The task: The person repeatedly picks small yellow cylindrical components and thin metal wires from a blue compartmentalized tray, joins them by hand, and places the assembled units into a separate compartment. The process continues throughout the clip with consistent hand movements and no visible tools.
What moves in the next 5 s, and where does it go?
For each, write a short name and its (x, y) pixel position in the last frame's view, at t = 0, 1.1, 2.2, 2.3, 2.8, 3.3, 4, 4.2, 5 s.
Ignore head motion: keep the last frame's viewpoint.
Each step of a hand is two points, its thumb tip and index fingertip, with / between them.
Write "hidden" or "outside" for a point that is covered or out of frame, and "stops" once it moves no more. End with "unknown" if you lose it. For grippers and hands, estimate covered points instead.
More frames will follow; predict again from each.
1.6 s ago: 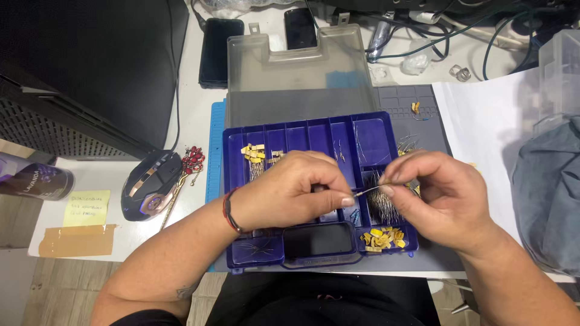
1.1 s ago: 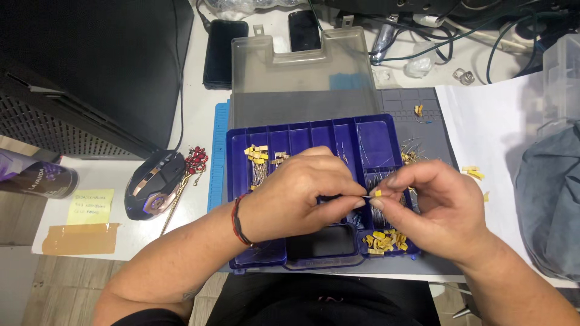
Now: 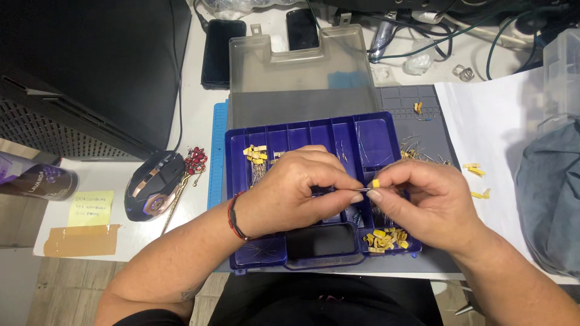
thin wire-lead resistor with yellow tape tab: (368, 188) (378, 183) (373, 194) (371, 194) (370, 193) (378, 193) (379, 184) (382, 182) (407, 179)
small blue wire-lead resistor: hidden hidden hidden hidden hidden (358, 193) (358, 184) (356, 178) (359, 216)
left hand: (360, 198)/(362, 194) (354, 192)/(354, 191) (356, 197)/(362, 196) (358, 198)/(361, 196) (358, 198)/(361, 194) (351, 192)/(349, 196) (350, 186)/(347, 189) (348, 182)/(345, 185) (354, 215)/(356, 213)
right hand: (373, 194)/(380, 190) (394, 185)/(400, 183) (365, 204)/(370, 190) (366, 200)/(373, 195) (372, 196)/(376, 192) (386, 195)/(395, 194) (391, 190)/(394, 176) (397, 184)/(401, 172) (404, 189)/(407, 191)

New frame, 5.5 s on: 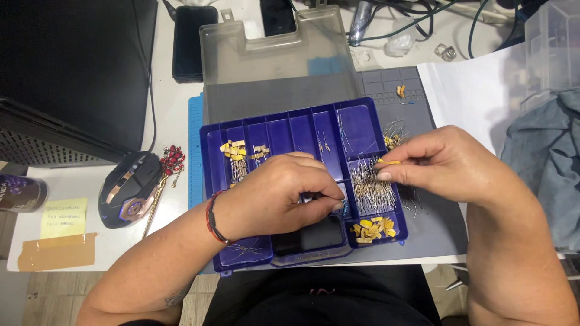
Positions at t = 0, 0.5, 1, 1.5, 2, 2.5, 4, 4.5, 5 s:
thin wire-lead resistor with yellow tape tab: (382, 164) (383, 173) (353, 199) (351, 189) (352, 190) (365, 180) hidden hidden hidden
left hand: (339, 204)/(336, 205) (344, 194)/(351, 172) (347, 195)/(358, 192) (342, 179)/(351, 184) (337, 179)/(346, 186) (335, 178)/(346, 170) (239, 152)/(234, 153) (229, 152)/(228, 156) (258, 120)/(254, 113)
right hand: (384, 178)/(377, 167) (387, 184)/(382, 179) (348, 213)/(354, 202) (357, 198)/(359, 189) (362, 193)/(362, 187) (380, 183)/(387, 175) (390, 152)/(399, 135) (431, 118)/(432, 118) (416, 154)/(426, 154)

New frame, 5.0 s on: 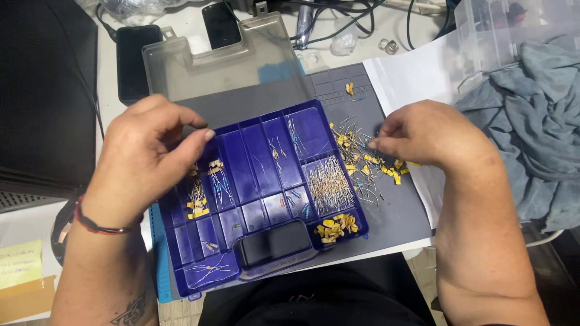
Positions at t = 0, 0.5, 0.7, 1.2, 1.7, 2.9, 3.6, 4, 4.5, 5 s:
thin resistor with bent wire leads: (372, 145) (369, 133) (371, 122) (375, 113) (337, 158) (309, 193) (337, 152) (336, 165) (316, 188) (311, 201)
yellow paper tape strip: hidden hidden (371, 121) (369, 120) (333, 168) (304, 198) (312, 230) (329, 259) (341, 259) (341, 259)
left hand: (207, 135)/(202, 128) (255, 160)/(250, 152) (264, 171)/(263, 164) (274, 178)/(273, 175) (280, 182)/(293, 162) (289, 194)/(285, 196) (303, 216)/(279, 239) (322, 227)/(298, 245) (306, 195)/(305, 194) (296, 202)/(299, 211)
right hand: (374, 146)/(385, 145) (374, 132)/(380, 134) (378, 122)/(382, 120) (379, 113)/(386, 111) (349, 155)/(345, 149) (327, 183)/(326, 181) (348, 152)/(348, 147) (350, 163)/(349, 157) (332, 185)/(333, 182) (325, 202)/(330, 197)

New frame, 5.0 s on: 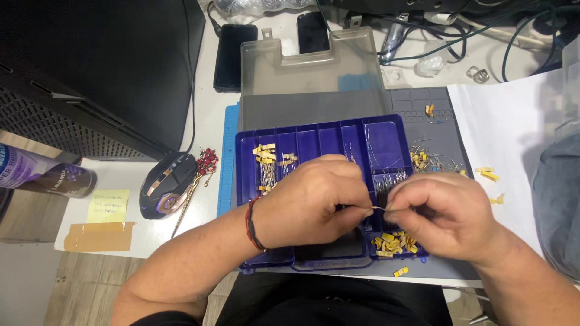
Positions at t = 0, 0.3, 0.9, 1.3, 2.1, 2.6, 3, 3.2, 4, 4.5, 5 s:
thin resistor with bent wire leads: (379, 208) (377, 208) (376, 210) (366, 212) (367, 221) (364, 215) (363, 207) (362, 211) (363, 205) (372, 209) (370, 210)
left hand: (365, 206)/(368, 215) (363, 207)/(356, 215) (372, 219)/(376, 213) (359, 214)/(356, 220) (356, 222)/(338, 229) (351, 217)/(347, 224) (356, 208)/(366, 213) (354, 210)/(347, 220) (345, 204)/(342, 211) (365, 207)/(363, 204) (364, 208)/(353, 210)
right hand: (392, 213)/(396, 210) (396, 209)/(395, 208) (396, 210)/(398, 211) (375, 218)/(374, 209) (374, 225)/(385, 227) (381, 223)/(381, 192) (370, 216)/(369, 204) (369, 222)/(370, 212) (379, 212)/(384, 206) (377, 212)/(384, 205) (375, 216)/(380, 208)

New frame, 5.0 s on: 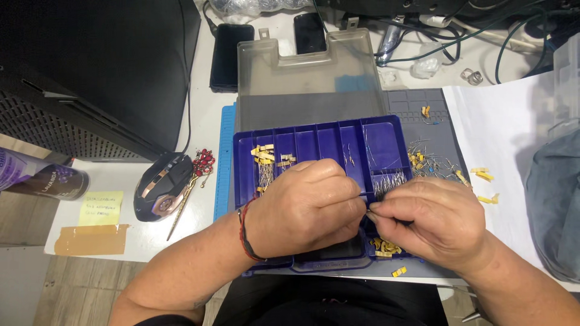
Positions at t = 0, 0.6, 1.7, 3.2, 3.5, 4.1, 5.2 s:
thin resistor with bent wire leads: (368, 210) (369, 209) (368, 199) (378, 184) hidden hidden hidden
thin resistor with curved wire leads: hidden hidden hidden hidden hidden (435, 169) (434, 152)
left hand: (363, 208)/(352, 211) (362, 211)/(364, 205) (351, 193)/(346, 200) (322, 150)/(318, 151) (320, 152)/(315, 152) (322, 154)/(317, 154) (329, 161)/(322, 163)
right hand: (373, 217)/(378, 209) (373, 217)/(379, 208) (386, 206)/(392, 193) (387, 190)/(378, 179) (447, 137)/(452, 129) (442, 170)/(449, 176) (441, 154)/(439, 150)

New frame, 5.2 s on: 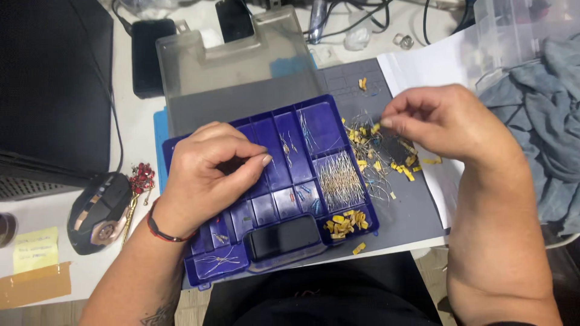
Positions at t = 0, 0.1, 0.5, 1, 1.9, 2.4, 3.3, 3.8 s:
thin resistor with curved wire leads: (380, 124) (381, 118) (386, 111) (346, 172) (323, 183) (326, 184) (356, 161) (390, 145)
small yellow paper tape tab: (375, 129) (380, 124) (382, 121) (343, 180) (315, 185) (312, 184) (310, 206) (285, 181)
left hand: (268, 156)/(262, 159) (270, 159)/(263, 162) (276, 167)/(272, 166) (315, 203)/(325, 157) (313, 195)/(314, 184) (303, 187)/(309, 184) (303, 198)/(308, 201) (272, 170)/(282, 176)
right hand: (387, 125)/(385, 122) (387, 119)/(388, 118) (393, 110)/(394, 107) (361, 167)/(356, 163) (341, 176)/(336, 174) (345, 176)/(340, 175) (372, 155)/(369, 153) (397, 146)/(400, 144)

